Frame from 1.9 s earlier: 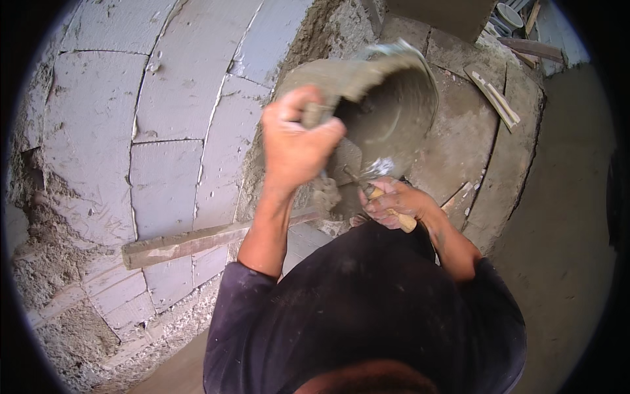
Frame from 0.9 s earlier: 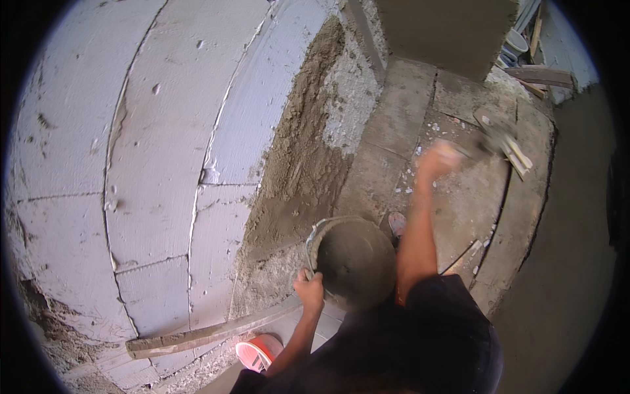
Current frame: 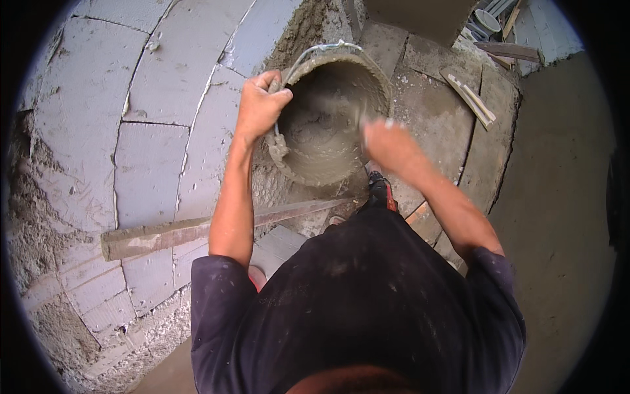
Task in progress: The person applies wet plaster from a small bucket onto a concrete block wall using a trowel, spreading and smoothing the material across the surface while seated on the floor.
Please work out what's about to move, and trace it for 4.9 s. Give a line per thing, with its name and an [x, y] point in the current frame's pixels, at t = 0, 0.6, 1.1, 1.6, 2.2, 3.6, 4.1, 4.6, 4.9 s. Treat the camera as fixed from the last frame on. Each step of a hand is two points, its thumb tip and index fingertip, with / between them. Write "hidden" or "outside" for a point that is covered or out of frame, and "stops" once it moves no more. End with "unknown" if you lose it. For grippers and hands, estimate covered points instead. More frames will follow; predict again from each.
small plaster bucket: [330, 118] [326, 109] [353, 140] [350, 138] [337, 139] [353, 142] stops
wooden-handled trowel: [356, 118] [334, 145] [481, 212] [472, 159] [363, 129] [359, 140] [350, 135] [352, 148] [352, 143]
left hand: [290, 93]/[285, 93] [284, 97]/[277, 92] [326, 144]/[323, 146] [338, 141]/[332, 146] [347, 153]/[335, 159] [340, 150]/[330, 144] [337, 150]/[327, 142] [336, 137]/[330, 127] [336, 137]/[330, 127]
right hand: [367, 132]/[370, 127] [362, 160]/[361, 155] [478, 220]/[475, 221] [481, 177]/[482, 179] [384, 124]/[378, 122] [368, 134]/[366, 132] [363, 133]/[362, 132] [364, 144]/[363, 142] [364, 139]/[363, 137]

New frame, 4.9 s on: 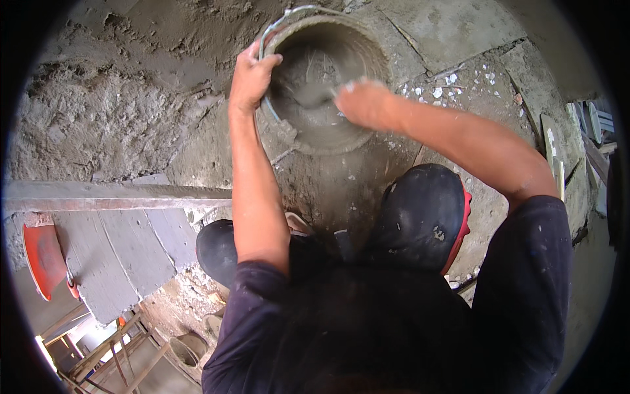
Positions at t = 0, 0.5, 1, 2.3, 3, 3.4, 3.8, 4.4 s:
small plaster bucket: [325, 84] [324, 87] [334, 84] [319, 86] [330, 86] [316, 83] [305, 72] [327, 76]
wooden-handled trowel: [320, 96] [330, 60] [347, 74] [329, 93] [343, 131] [331, 104] [442, 46] hidden
left hand: [280, 58]/[283, 33] [283, 63]/[283, 36] [288, 63]/[285, 38] [268, 90]/[254, 68] [288, 84]/[277, 61] [266, 88]/[253, 70] [252, 77]/[242, 59] [277, 78]/[265, 60]
right hand: [351, 104]/[353, 99] [360, 87]/[360, 88] [371, 104]/[373, 101] [363, 106]/[363, 100] [365, 150]/[366, 149] [363, 138]/[363, 140] [451, 87]/[438, 79] unknown

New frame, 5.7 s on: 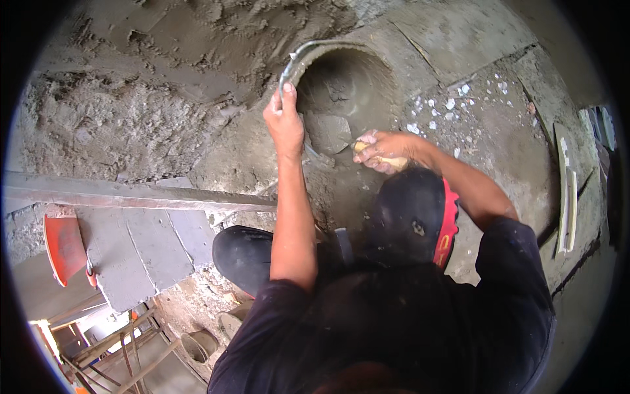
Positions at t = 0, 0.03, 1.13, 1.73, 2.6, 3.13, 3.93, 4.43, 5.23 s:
small plaster bucket: [342, 103] [338, 100] [336, 83] [352, 86] [342, 100] [332, 95] [325, 100] [358, 101] [336, 102]
wooden-handled trowel: [338, 137] [335, 134] hidden [373, 108] [370, 148] [509, 17] hidden [386, 100] [337, 137]
left hand: [289, 85]/[295, 82] [286, 84]/[292, 81] [273, 73]/[282, 78] [302, 69]/[306, 75] [360, 98]/[354, 87] [279, 82]/[292, 91] [275, 91]/[272, 87] [367, 87]/[357, 68] [299, 94]/[292, 86]

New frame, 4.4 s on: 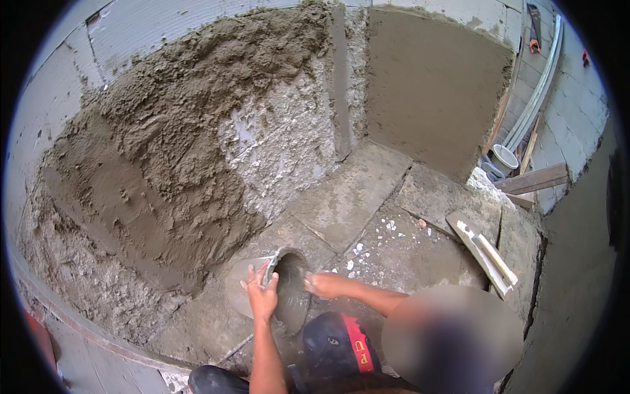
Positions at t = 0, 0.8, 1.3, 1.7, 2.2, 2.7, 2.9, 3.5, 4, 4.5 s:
small plaster bucket: [276, 288] [261, 290] [245, 286] [244, 289] [249, 289] [269, 287] [261, 288] [260, 291] [256, 290] [265, 290]
wooden-handled trowel: [299, 280] [267, 316] [320, 211] [456, 88] [258, 173] [333, 249] [292, 285] [268, 306] [267, 302] [289, 265]
left hand: [280, 276]/[271, 263] [233, 287]/[228, 281] [208, 289]/[204, 289] [209, 290]/[206, 288] [210, 289]/[215, 290] [247, 258]/[248, 260] [231, 260]/[232, 261] [219, 266]/[226, 266] [220, 265]/[223, 265] [243, 261]/[248, 265]
right hand: [313, 293]/[315, 287] [282, 323]/[282, 327] [342, 240]/[325, 235] [402, 78]/[420, 76] [273, 228]/[272, 203] [341, 277]/[337, 259] [318, 285]/[309, 272] [287, 299]/[287, 296] [287, 299]/[284, 297] [308, 289]/[306, 280]

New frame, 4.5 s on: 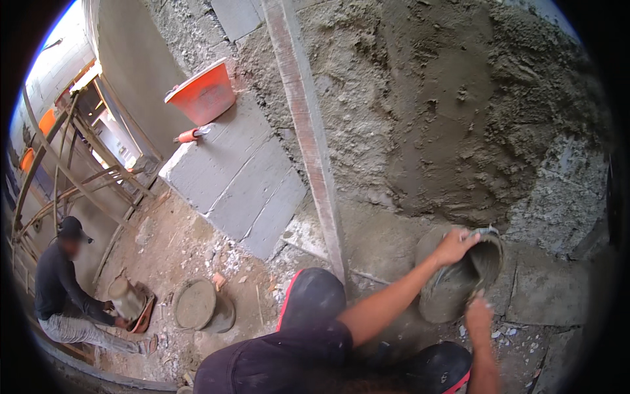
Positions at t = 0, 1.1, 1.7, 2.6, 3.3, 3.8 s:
small plaster bucket: [458, 274] [444, 247] [448, 265] [224, 252] [173, 334] [163, 337]
wooden-handled trowel: [479, 278] hidden [516, 229] [545, 221] [473, 228] [458, 262]
left hand: [476, 238]/[470, 243] [420, 204]/[425, 211] [423, 254]/[415, 249] [161, 275]/[171, 266] [175, 350]/[185, 353] [170, 308]/[169, 318]

